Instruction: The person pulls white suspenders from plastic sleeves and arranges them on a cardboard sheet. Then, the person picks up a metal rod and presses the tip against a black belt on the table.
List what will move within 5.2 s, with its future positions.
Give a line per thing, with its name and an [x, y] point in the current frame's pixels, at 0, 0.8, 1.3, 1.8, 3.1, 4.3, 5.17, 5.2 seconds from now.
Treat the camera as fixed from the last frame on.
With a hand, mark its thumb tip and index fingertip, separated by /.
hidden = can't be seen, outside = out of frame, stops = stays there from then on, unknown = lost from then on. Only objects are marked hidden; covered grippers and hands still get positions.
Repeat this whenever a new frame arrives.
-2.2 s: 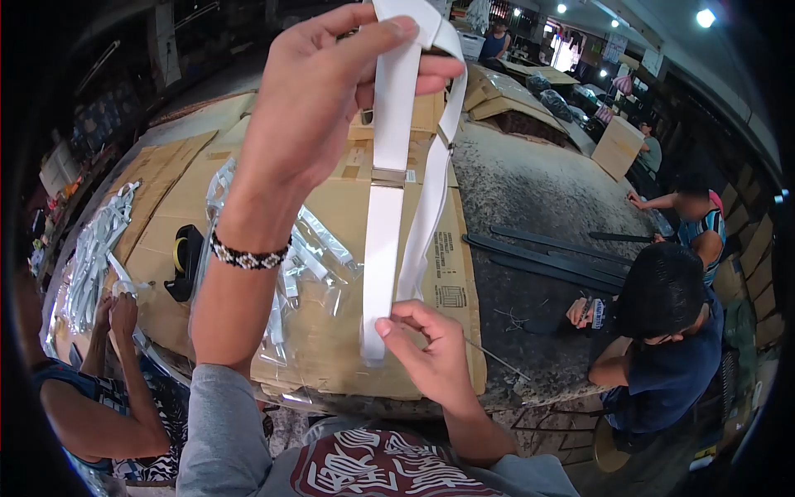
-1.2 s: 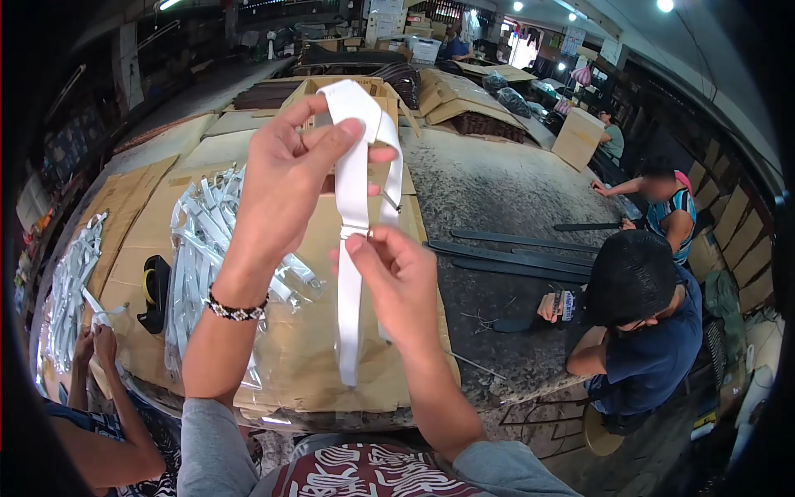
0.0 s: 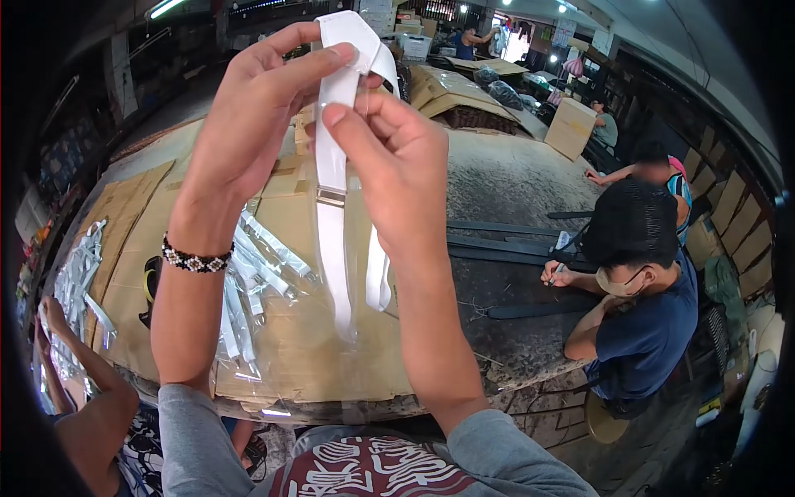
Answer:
white suspenders: [333, 149] [286, 131] [305, 157] [310, 153] [332, 239] [298, 254] [284, 281] [284, 284]
clear plastic sleeve: [332, 230] [285, 212] [214, 243] [257, 185] [243, 275] stops
clear plastic sleeve: hidden hidden hidden hidden hidden [365, 216] [337, 383] [340, 378]
left hand: [342, 47]/[352, 41] [260, 38]/[290, 12] [196, 67]/[225, 40] [261, 69]/[275, 48] [349, 328]/[353, 329] [342, 339]/[352, 336] [325, 334]/[339, 341] [328, 336]/[342, 342]
right hand: [334, 108]/[328, 116] [385, 183]/[411, 154] [392, 384]/[351, 382] [383, 379]/[360, 385] [355, 352]/[352, 352] [380, 211]/[381, 206] [354, 343]/[348, 337] [354, 331]/[349, 324]

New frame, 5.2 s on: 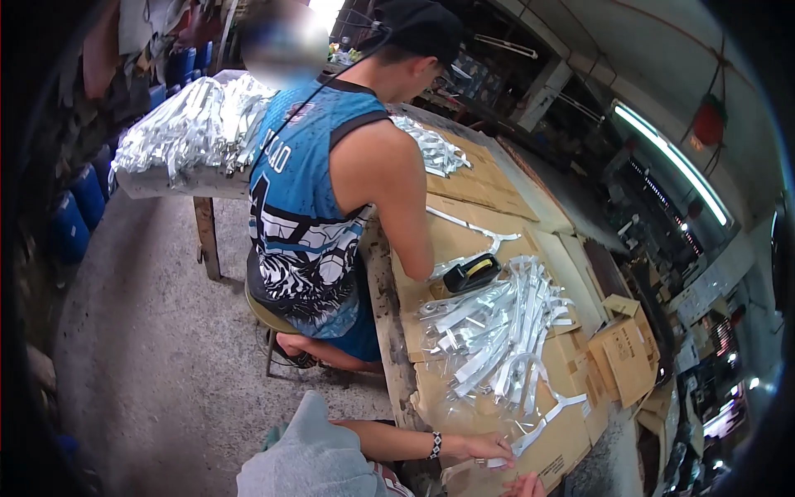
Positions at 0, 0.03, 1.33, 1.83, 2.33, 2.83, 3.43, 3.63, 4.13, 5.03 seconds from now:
white suspenders: [549, 416] [547, 418] [570, 409] [583, 425] [583, 425] [582, 420] [578, 424] [585, 425] stops
clear plastic sleeve: [470, 476] [472, 476] [492, 470] [511, 488] [508, 492] [511, 488] [509, 485] [510, 491] [502, 495] [501, 494]
left hand: [516, 459]/[509, 469] [515, 462]/[509, 471] [528, 447]/[530, 451] [532, 466]/[531, 466] [531, 462]/[526, 462] [533, 464]/[524, 465] [526, 448]/[534, 450] [546, 448]/[556, 445] [557, 458]/[569, 453] [551, 461]/[564, 458]
right hand: [517, 482]/[515, 475] [524, 478]/[523, 471] [526, 455]/[520, 456] [541, 458]/[537, 457] [536, 463]/[531, 464] [543, 462]/[533, 465] [534, 472]/[529, 472] [526, 480]/[522, 480] [516, 481]/[516, 481] [514, 482]/[517, 480]

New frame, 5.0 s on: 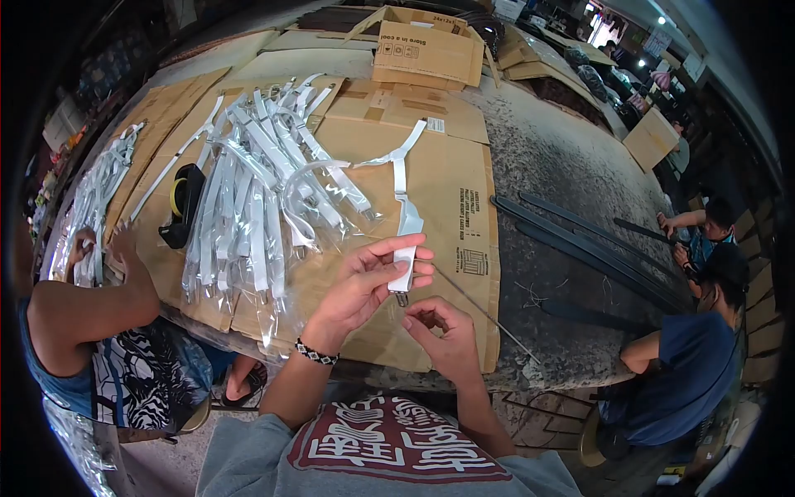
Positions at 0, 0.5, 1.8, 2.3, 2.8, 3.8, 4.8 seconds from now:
clear plastic sleeve: [410, 348] [410, 348] [406, 342] [411, 342] [419, 330] [423, 328] [409, 347]
left hand: [406, 266]/[422, 238] [406, 264]/[421, 239] [410, 272]/[421, 254] [411, 273]/[419, 246] [422, 280]/[423, 240] [428, 284]/[430, 245] [417, 279]/[410, 249]
right hand: [405, 321]/[409, 314] [406, 326]/[408, 315] [407, 311]/[405, 300] [414, 308]/[420, 299] [415, 303]/[431, 284] [425, 299]/[442, 272] [413, 310]/[411, 305]

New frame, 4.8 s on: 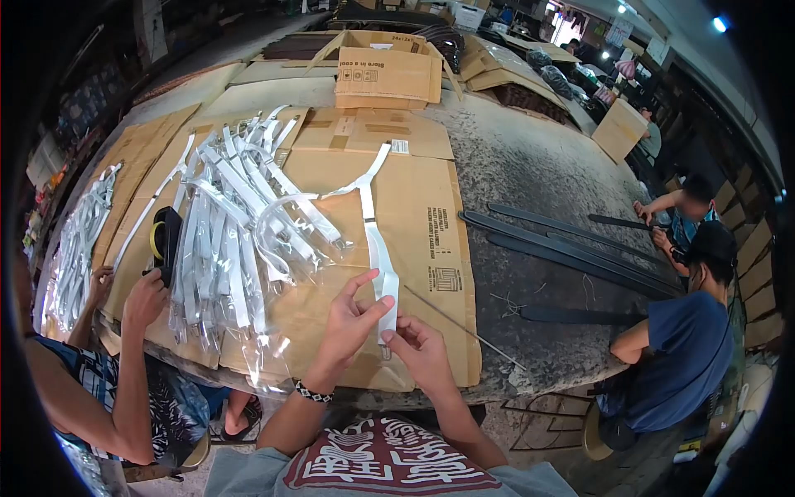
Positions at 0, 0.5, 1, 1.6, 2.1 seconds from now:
white suspenders: [369, 212] [367, 216] [367, 219] [368, 221] [372, 235]
clear plastic sleeve: [386, 369] [391, 367] [402, 366] [397, 359] [393, 350]
left hand: [386, 304]/[377, 275] [382, 311]/[380, 280] [384, 323]/[386, 316] [378, 301]/[384, 313] [373, 285]/[376, 294]

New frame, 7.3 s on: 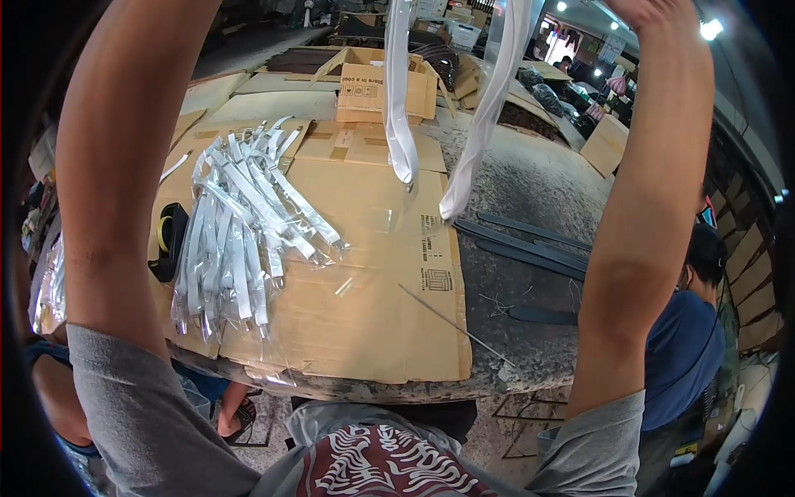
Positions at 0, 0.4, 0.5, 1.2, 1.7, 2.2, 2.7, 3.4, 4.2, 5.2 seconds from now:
white suspenders: hidden hidden hidden [210, 120] [236, 193] [236, 193] [236, 193] [236, 193] [236, 193] hidden
thin metal rod: [456, 326] [456, 326] [456, 326] [456, 326] [456, 326] [442, 316] [440, 324] [430, 344] [475, 363] [470, 329]

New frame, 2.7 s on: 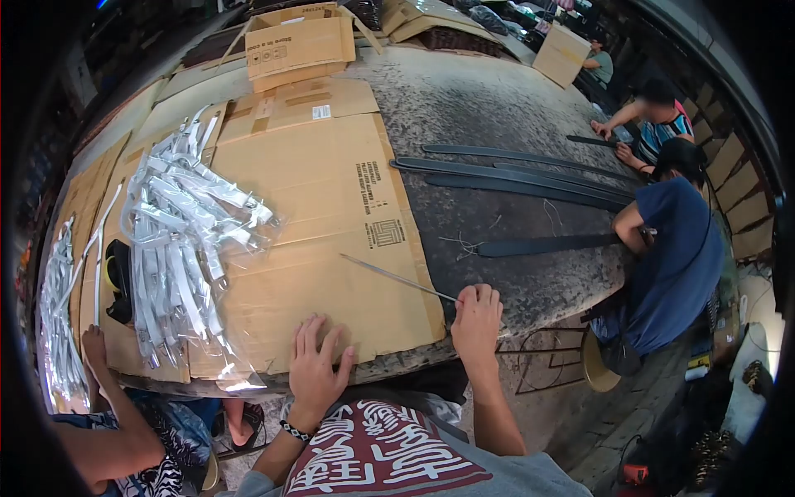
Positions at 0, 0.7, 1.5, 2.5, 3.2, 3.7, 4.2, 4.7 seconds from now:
thin metal rod: [404, 280] [396, 306] [449, 317] [434, 281] [427, 281] [429, 278] [437, 273] [457, 267]
left hand: [350, 350]/[339, 329] [346, 348]/[336, 329] [343, 347]/[335, 325] [387, 327]/[345, 271] stops
right hand: [462, 304]/[465, 298] [448, 346]/[446, 349] [468, 341]/[466, 351] [502, 293]/[500, 287] [490, 297]/[493, 286] [490, 297]/[499, 290] [495, 294]/[503, 289] [504, 265]/[502, 245]

